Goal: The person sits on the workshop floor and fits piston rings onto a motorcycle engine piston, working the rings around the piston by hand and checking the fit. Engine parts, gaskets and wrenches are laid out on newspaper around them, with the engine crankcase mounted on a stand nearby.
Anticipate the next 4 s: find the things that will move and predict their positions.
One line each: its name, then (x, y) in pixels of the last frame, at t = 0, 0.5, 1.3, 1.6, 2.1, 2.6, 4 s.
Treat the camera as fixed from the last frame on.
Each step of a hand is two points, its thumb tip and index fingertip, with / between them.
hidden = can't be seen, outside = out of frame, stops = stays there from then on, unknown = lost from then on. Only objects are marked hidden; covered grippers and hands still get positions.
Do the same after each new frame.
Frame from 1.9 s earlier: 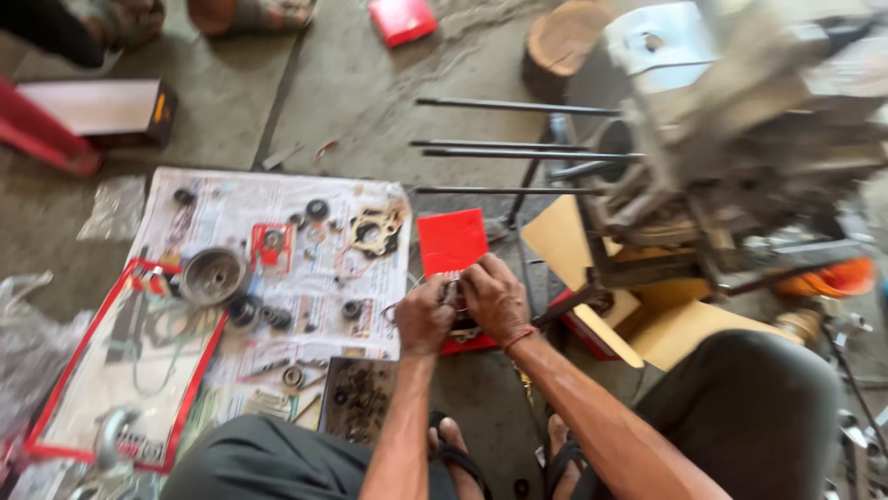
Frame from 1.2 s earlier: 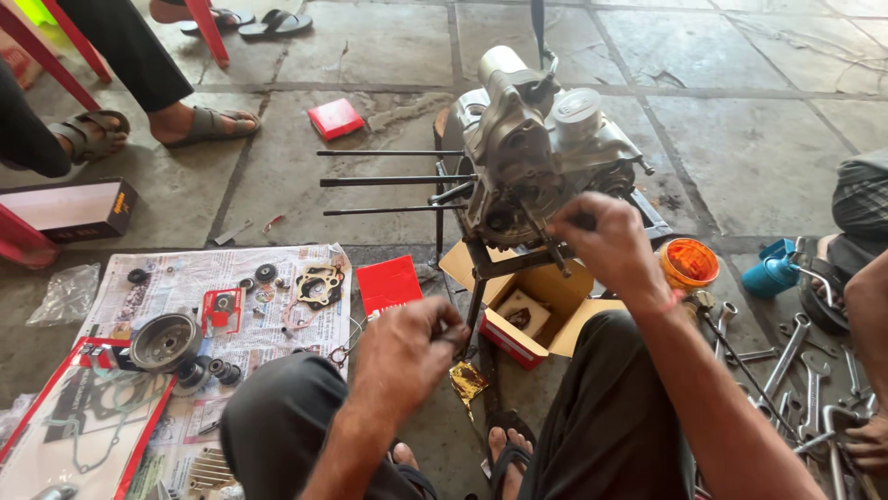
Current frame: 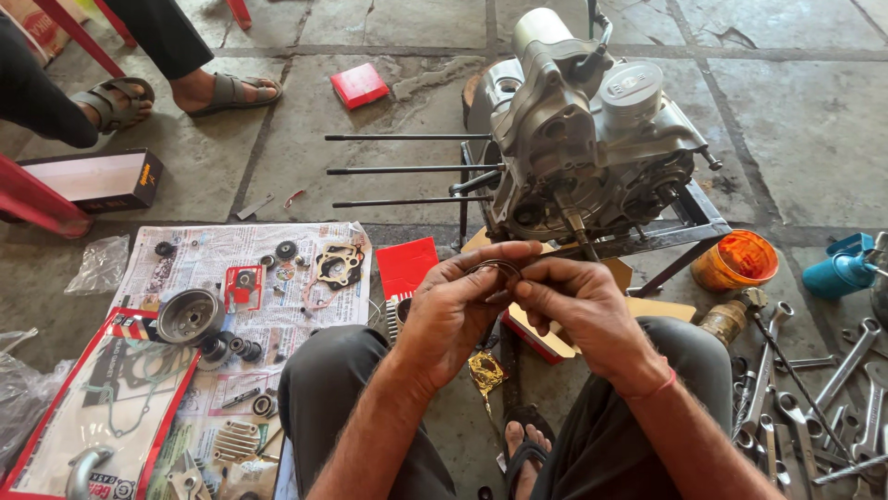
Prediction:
thin steel piston ring: (494, 279) (498, 290) (509, 277) (507, 273) (511, 276) (522, 290) (446, 251)
dark piston ring: (499, 279) (547, 269) (586, 231) (576, 229) (576, 229) hidden hidden
left hand: (495, 264)/(524, 248) (487, 259)/(512, 254) (502, 264)/(521, 267) (500, 263)/(520, 261) (502, 265)/(521, 256) (507, 276)/(526, 271) (444, 263)/(435, 247)
right hand: (525, 286)/(517, 285) (557, 266)/(546, 264) (599, 226)/(601, 214) (577, 259)/(574, 248) (597, 258)/(596, 250) (593, 229)/(594, 210) (479, 264)/(476, 238)

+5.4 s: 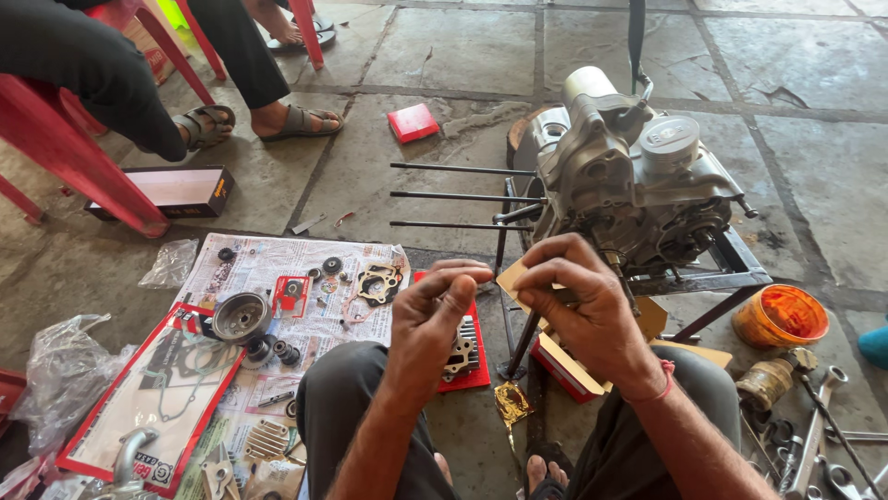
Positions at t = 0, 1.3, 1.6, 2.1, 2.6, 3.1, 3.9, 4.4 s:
silver piston: (669, 142) hidden hidden (434, 297) (402, 328) (420, 328) (399, 329) (409, 322)
thin steel piston ring: (499, 283) (696, 302) (708, 309) (621, 263) (435, 307) (442, 312) (431, 322) (420, 313)
left hand: (484, 290)/(491, 275) (656, 209)/(706, 157) (659, 176)/(660, 148) (414, 322)/(464, 287) (422, 353)/(362, 257) (437, 360)/(406, 320) (422, 358)/(396, 340) (404, 329)/(404, 292)
right hand: (519, 298)/(521, 286) (694, 313)/(707, 304) (710, 329)/(720, 321) (630, 272)/(642, 269) (446, 309)/(443, 299) (454, 316)/(444, 306) (446, 323)/(438, 312) (444, 317)/(438, 309)

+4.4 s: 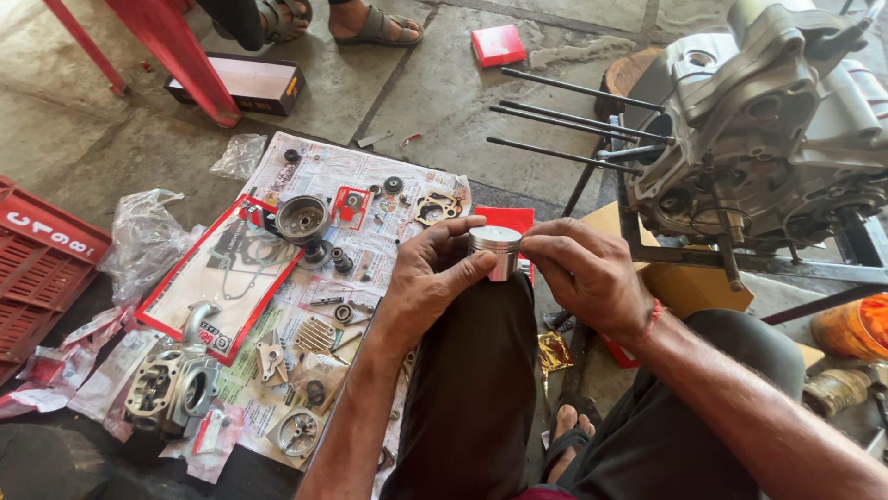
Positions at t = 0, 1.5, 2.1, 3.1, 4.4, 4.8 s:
silver piston: (494, 251) (489, 248) (564, 309) (532, 385) (518, 378) (532, 399)
thin steel piston ring: (508, 244) (500, 240) (567, 297) (533, 374) (524, 366) (540, 391)
left hand: (488, 257)/(488, 222) (484, 257)/(488, 241) (548, 307)/(566, 305) (522, 383)/(538, 380) (498, 358)/(529, 384) (519, 374)/(539, 397)
right hand: (531, 254)/(528, 244) (523, 248)/(524, 240) (619, 331)/(588, 251) (555, 378)/(549, 371) (553, 390)/(545, 362) (550, 418)/(534, 368)

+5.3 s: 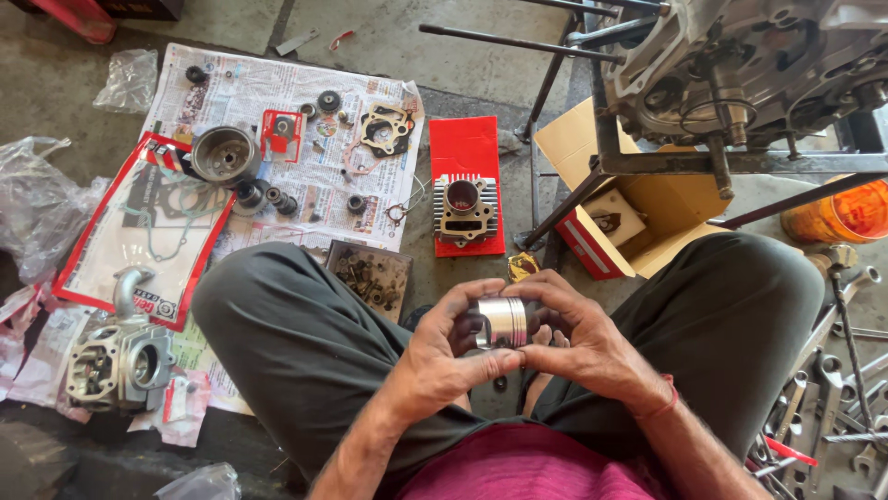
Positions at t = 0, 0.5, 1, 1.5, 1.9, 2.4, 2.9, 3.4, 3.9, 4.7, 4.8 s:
silver piston: (501, 322) (496, 328) (491, 317) (485, 312) (478, 311) (486, 322) (485, 319) (496, 330) (492, 328) (489, 315) (489, 315)
thin steel piston ring: (515, 321) (511, 326) (502, 311) (498, 306) (491, 308) (500, 317) (498, 315) (508, 329) (505, 329) (500, 311) (500, 311)
left hand: (512, 364)/(502, 290) (506, 365)/(499, 299) (495, 340)/(492, 296) (494, 332)/(487, 290) (493, 337)/(477, 288) (488, 339)/(488, 301) (493, 348)/(484, 296) (500, 361)/(500, 309) (501, 362)/(496, 307) (505, 341)/(488, 297) (504, 341)/(489, 297)
right hand: (517, 357)/(502, 300) (517, 360)/(501, 301) (514, 316)/(498, 303) (505, 322)/(494, 299) (504, 321)/(492, 295) (507, 326)/(499, 304) (514, 318)/(501, 293) (512, 318)/(501, 293) (514, 328)/(502, 308) (511, 336)/(507, 320) (511, 336)/(506, 322)

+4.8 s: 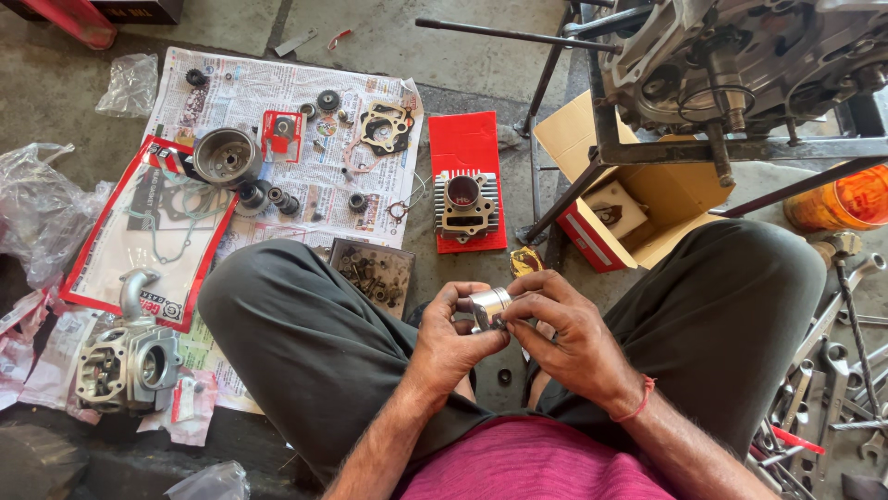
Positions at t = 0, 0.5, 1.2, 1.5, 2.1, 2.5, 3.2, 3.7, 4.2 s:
silver piston: (490, 308) (490, 310) (511, 326) (504, 322) (503, 325) (499, 322) (497, 308) (488, 315) (489, 321)
thin steel piston ring: (501, 304) (501, 306) (525, 322) (518, 317) (519, 320) (513, 315) (509, 305) (504, 315) (504, 320)
left hand: (505, 335)/(490, 291) (505, 338)/(490, 292) (529, 353)/(511, 302) (529, 346)/(506, 299) (528, 351)/(505, 303) (525, 346)/(502, 298) (503, 324)/(501, 284) (499, 324)/(498, 292) (502, 332)/(499, 303)
right hand: (512, 329)/(507, 315) (514, 327)/(511, 316) (527, 306)/(521, 300) (524, 329)/(514, 302) (523, 336)/(518, 317) (523, 332)/(525, 326) (510, 323)/(503, 292) (505, 341)/(498, 303) (506, 342)/(504, 303)

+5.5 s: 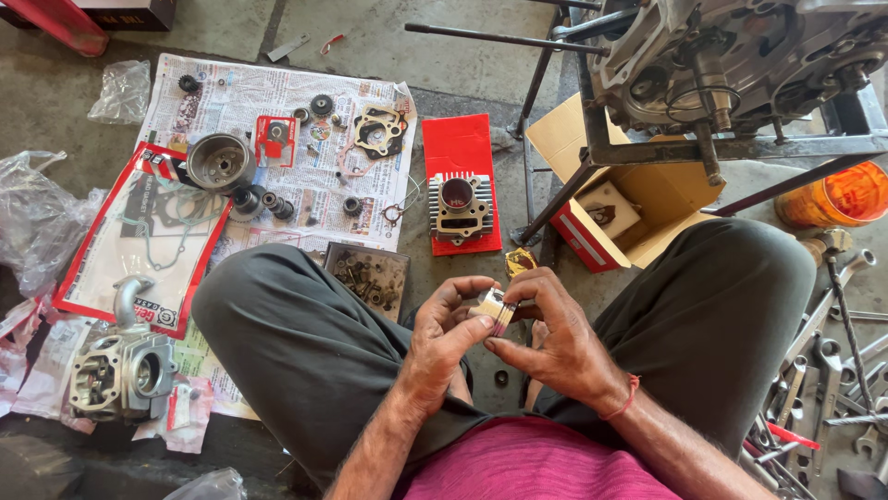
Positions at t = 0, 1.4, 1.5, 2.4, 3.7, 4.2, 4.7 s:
thin steel piston ring: (502, 314) (508, 307) (509, 306) (506, 311) (506, 308) (504, 307) (497, 291)
left hand: (487, 320)/(492, 285) (514, 324)/(501, 289) (515, 325)/(502, 291) (510, 332)/(499, 298) (511, 323)/(498, 292) (511, 326)/(499, 295) (500, 302)/(481, 283)
right hand: (491, 344)/(504, 298) (519, 332)/(510, 300) (519, 332)/(510, 300) (515, 335)/(508, 300) (513, 332)/(511, 305) (513, 331)/(512, 317) (518, 298)/(512, 276)

